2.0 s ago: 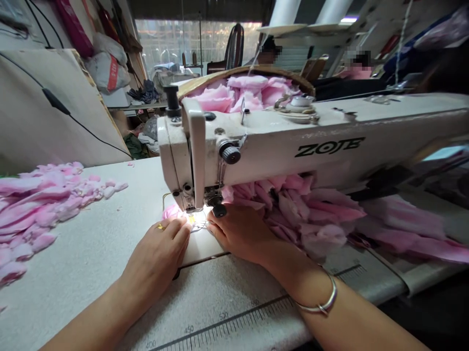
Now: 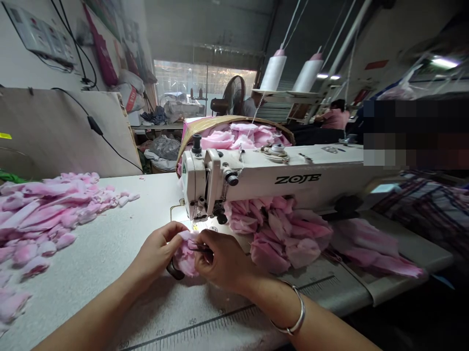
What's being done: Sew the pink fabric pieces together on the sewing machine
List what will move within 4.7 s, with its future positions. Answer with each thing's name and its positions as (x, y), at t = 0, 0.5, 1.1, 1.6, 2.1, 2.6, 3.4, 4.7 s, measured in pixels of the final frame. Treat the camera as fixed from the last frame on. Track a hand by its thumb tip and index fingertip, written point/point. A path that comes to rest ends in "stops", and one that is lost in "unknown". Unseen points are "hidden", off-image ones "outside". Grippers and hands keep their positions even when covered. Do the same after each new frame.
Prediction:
pink fabric piece with black label: (187, 253) (186, 250) (183, 241) (187, 245) (193, 252) (190, 248) (160, 226) hidden
metal tweezers: (203, 250) (204, 244) (206, 244) (214, 232) (214, 241) (213, 241) (196, 251) (240, 276)
left hand: (187, 235)/(191, 235) (190, 233)/(193, 234) (182, 223)/(181, 222) (184, 225)/(186, 222) (193, 236)/(192, 229) (183, 237)/(192, 219) (158, 215)/(156, 213) (164, 222)/(167, 217)
right hand: (202, 254)/(199, 250) (204, 246)/(203, 243) (203, 248)/(206, 246) (204, 244)/(209, 244) (205, 247)/(209, 243) (201, 257)/(192, 233) (197, 255)/(195, 251) (253, 279)/(248, 276)

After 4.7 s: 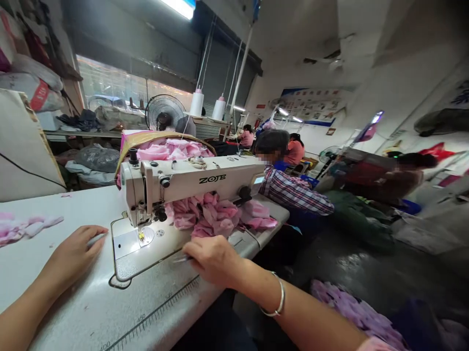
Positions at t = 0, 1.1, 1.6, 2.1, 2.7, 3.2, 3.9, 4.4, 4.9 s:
metal tweezers: (182, 258) (192, 234) (169, 243) (154, 264) (133, 292) (164, 245) (161, 237) (159, 239) (157, 247)
pale pink fabric pouch piece: hidden (167, 250) (140, 273) (127, 269) (120, 267) (122, 272) (118, 269) stops
left hand: (104, 237)/(108, 232) (156, 259)/(158, 247) (141, 257)/(137, 262) (129, 252)/(124, 259) (123, 248)/(126, 252) (127, 242)/(126, 247) (93, 234)/(90, 238) outside outside
right hand: (191, 257)/(188, 256) (179, 237)/(185, 243) (158, 248)/(157, 251) unknown

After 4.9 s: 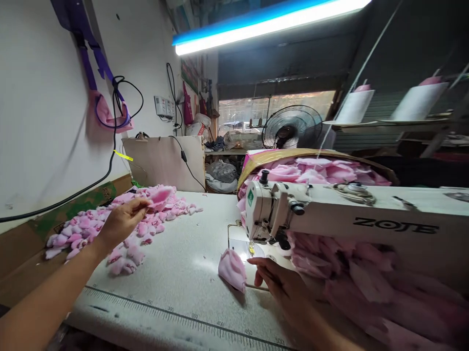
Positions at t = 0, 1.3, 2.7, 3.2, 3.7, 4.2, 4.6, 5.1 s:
metal tweezers: (271, 276) (298, 321) (268, 321) (240, 310) (245, 316) (249, 322) hidden hidden
pale pink fabric pouch piece: (232, 270) (232, 270) (232, 270) (237, 278) (241, 280) (236, 275) (236, 271) (238, 269)
pink fabric piece with darker pink side: (160, 197) (251, 330) (219, 311) (240, 269) (244, 272) (238, 266) (237, 259) (239, 261)
left hand: (148, 209)/(151, 205) (239, 321)/(238, 319) (226, 296)/(223, 290) (238, 268)/(237, 273) (245, 264)/(241, 270) (233, 268)/(233, 272) (236, 268)/(234, 272) (237, 273)/(244, 268)
right hand: (260, 272)/(248, 263) (272, 319)/(270, 316) (278, 329)/(255, 299) (262, 306)/(244, 295) (260, 313)/(241, 298) (256, 305)/(242, 294) (268, 312)/(248, 293) (264, 306)/(249, 294)

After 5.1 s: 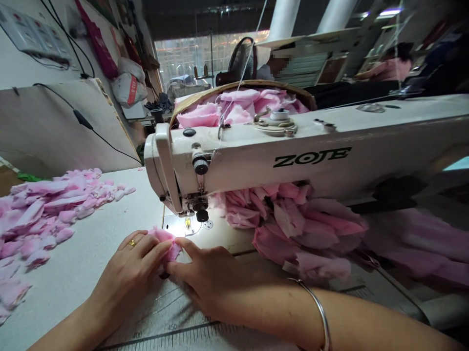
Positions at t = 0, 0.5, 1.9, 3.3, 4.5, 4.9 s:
pale pink fabric pouch piece: (167, 250) (166, 245) (172, 241) (181, 235) (179, 233) (179, 239)
pink fabric piece with darker pink side: (165, 242) (165, 239) (171, 237) (180, 229) (179, 231) (179, 235)
left hand: (164, 256)/(172, 248) (166, 256)/(179, 253) (169, 259)/(185, 252) (185, 241)/(195, 233) (183, 240)/(187, 240) (179, 236)/(182, 234)
right hand: (191, 283)/(176, 276) (191, 283)/(173, 273) (216, 242)/(206, 248) (219, 225)/(210, 229) (187, 265)/(185, 266) (199, 267)/(189, 267)

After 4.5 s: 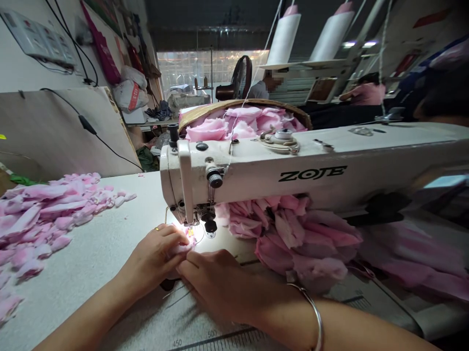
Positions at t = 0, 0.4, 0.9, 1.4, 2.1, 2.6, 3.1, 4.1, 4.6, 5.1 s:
metal tweezers: hidden hidden hidden hidden hidden hidden hidden (198, 251) (196, 264) (190, 253)
pale pink fabric pouch piece: (183, 243) (183, 249) (184, 244) (186, 243) (175, 236) (174, 241) stops
pink fabric piece with darker pink side: (183, 240) (182, 244) (183, 241) (186, 238) (175, 229) (174, 233) stops
small pink fabric tab: hidden hidden hidden hidden hidden (81, 205) (90, 219) (183, 267) (182, 267) (173, 256)
left hand: (187, 249)/(191, 250) (182, 245)/(186, 244) (189, 243)/(185, 240) (185, 250)/(189, 248) (186, 263)/(193, 251) (90, 206)/(86, 206) (85, 224)/(91, 220) (186, 266)/(189, 273) (178, 261)/(183, 263) (166, 247)/(166, 246)
right hand: (192, 276)/(190, 277) (204, 278)/(192, 278) (206, 277)/(190, 274) (201, 277)/(190, 273) unknown

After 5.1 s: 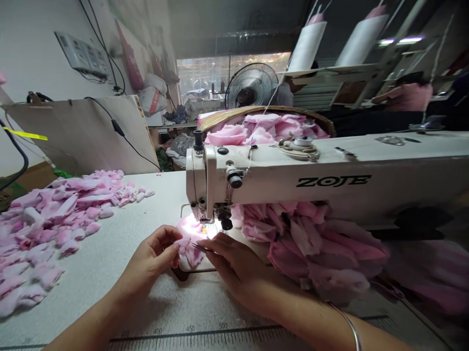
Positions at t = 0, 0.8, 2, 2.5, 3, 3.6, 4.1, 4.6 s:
metal tweezers: (205, 249) (215, 238) hidden hidden hidden hidden hidden hidden
pale pink fabric pouch piece: (191, 239) (194, 240) (197, 247) (199, 248) (199, 249) (198, 250) (198, 251) (195, 246)
pink fabric piece with darker pink side: (190, 230) (193, 233) (196, 241) (198, 242) (198, 243) (197, 245) (197, 246) (193, 239)
small pink fabric tab: (190, 250) (197, 240) hidden hidden hidden hidden hidden hidden
left hand: (184, 241)/(183, 240) (187, 244)/(195, 239) (195, 239)/(193, 240) (198, 242)/(203, 242) (201, 242)/(207, 240) (200, 247)/(208, 242) stops
right hand: (210, 254)/(197, 244) (221, 240)/(214, 242) (218, 237)/(219, 239) (221, 238)/(217, 236) unknown

